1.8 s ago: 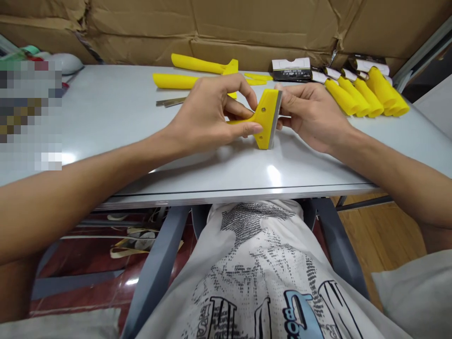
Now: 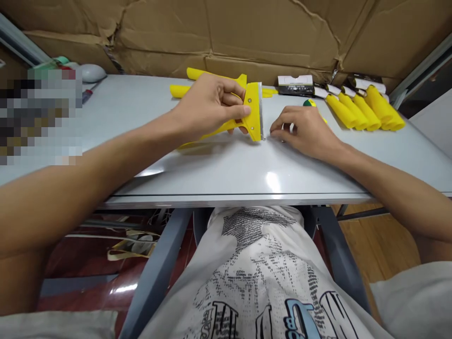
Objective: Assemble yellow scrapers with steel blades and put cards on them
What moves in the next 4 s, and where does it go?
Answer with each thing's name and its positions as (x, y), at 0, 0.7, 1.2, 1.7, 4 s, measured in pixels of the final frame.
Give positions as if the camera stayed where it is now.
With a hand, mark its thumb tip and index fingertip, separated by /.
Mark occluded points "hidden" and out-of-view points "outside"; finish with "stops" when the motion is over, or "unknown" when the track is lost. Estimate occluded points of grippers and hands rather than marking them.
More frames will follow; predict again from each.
yellow scraper with steel blade: (227, 123) (240, 132) (242, 134) (241, 136) (232, 121)
green and yellow screwdriver: (316, 112) hidden hidden hidden (328, 59)
left hand: (265, 118)/(253, 109) (288, 134)/(266, 125) (286, 132)/(266, 127) (276, 134)/(263, 132) (257, 140)/(251, 138)
right hand: (270, 132)/(272, 134) (263, 114)/(266, 122) (257, 124)/(279, 102) (265, 124)/(266, 115) (309, 74)/outside

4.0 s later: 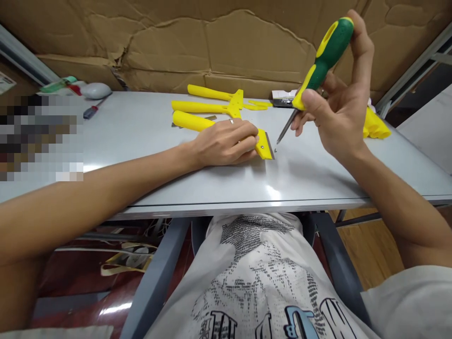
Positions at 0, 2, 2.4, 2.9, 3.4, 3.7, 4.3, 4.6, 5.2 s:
yellow scraper with steel blade: (230, 133) (228, 125) (232, 129) (230, 128) (231, 129) (231, 129) (232, 127) (230, 114) (236, 115)
green and yellow screwdriver: (313, 79) (289, 86) (290, 83) (290, 88) (291, 93) (293, 91) (293, 83) (302, 73) (328, 68)
left hand: (253, 149)/(248, 148) (255, 139)/(251, 136) (255, 140)/(252, 139) (256, 143)/(251, 142) (257, 146)/(251, 144) (257, 144)/(250, 143) (257, 143)/(252, 142) (259, 133)/(253, 130) (253, 118)/(256, 119)
right hand: (296, 93)/(342, 17) (330, 66)/(341, 40) (329, 30)/(299, 41) unknown

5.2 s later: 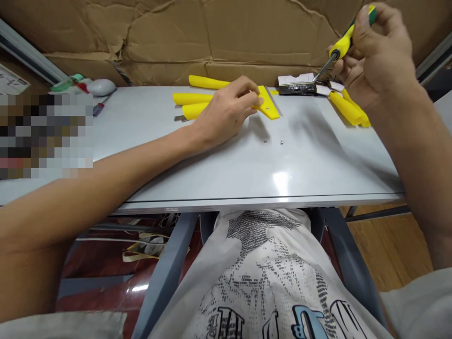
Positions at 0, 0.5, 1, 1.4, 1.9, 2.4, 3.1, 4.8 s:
yellow scraper with steel blade: (239, 105) (246, 119) (254, 124) stops
green and yellow screwdriver: (344, 44) (319, 57) (311, 65) (302, 75) (300, 77) (301, 75) (301, 71) (298, 79)
left hand: (257, 108)/(261, 109) (259, 126)/(268, 120) (259, 125)/(263, 120) stops
right hand: (345, 11)/(372, 7) (314, 60)/(342, 6) (304, 87)/outside (295, 95)/(313, 17) (291, 101)/(309, 16) (274, 100)/(311, 25) (283, 91)/(306, 6) (292, 92)/(293, 33)

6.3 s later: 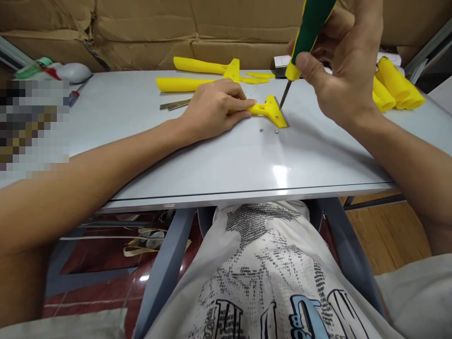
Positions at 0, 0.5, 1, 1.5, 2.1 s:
right hand: (269, 70)/outside (295, 69)/outside (316, 61)/outside (328, 44)/outside (317, 53)/outside

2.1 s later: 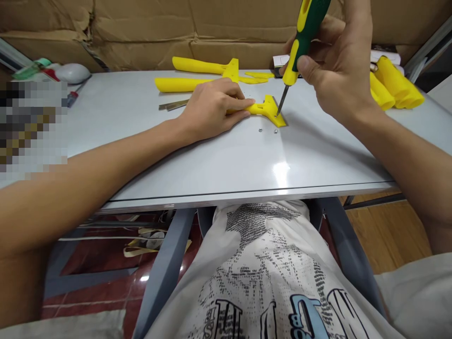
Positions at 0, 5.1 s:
right hand: (316, 52)/outside (295, 46)/outside

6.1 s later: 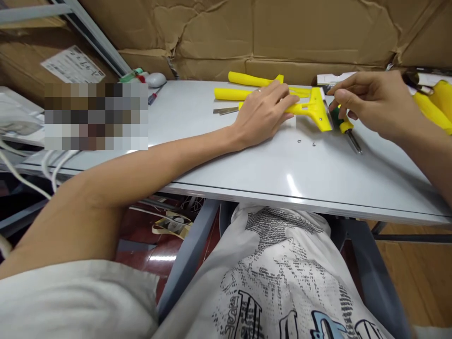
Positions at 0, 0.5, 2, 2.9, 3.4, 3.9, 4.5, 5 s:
yellow scraper with steel blade: (290, 108) (289, 104) (287, 102) (290, 106) (290, 105) (291, 106) (258, 62) (271, 83)
small steel screw: (314, 144) (314, 144) (324, 95) hidden hidden hidden hidden (277, 29)
left hand: (289, 113)/(295, 106) (293, 110)/(295, 105) (289, 113)/(293, 100) (292, 109)/(303, 104) (295, 113)/(301, 103) (293, 123)/(316, 108) (270, 71)/(276, 36) (295, 89)/(291, 73)
right hand: (331, 97)/(327, 100) (320, 95)/(338, 95) (321, 96)/(322, 89) (321, 110)/(329, 87) (322, 106)/(324, 88) (319, 106)/(322, 79) (300, 140)/(297, 144) (300, 139)/(300, 143)

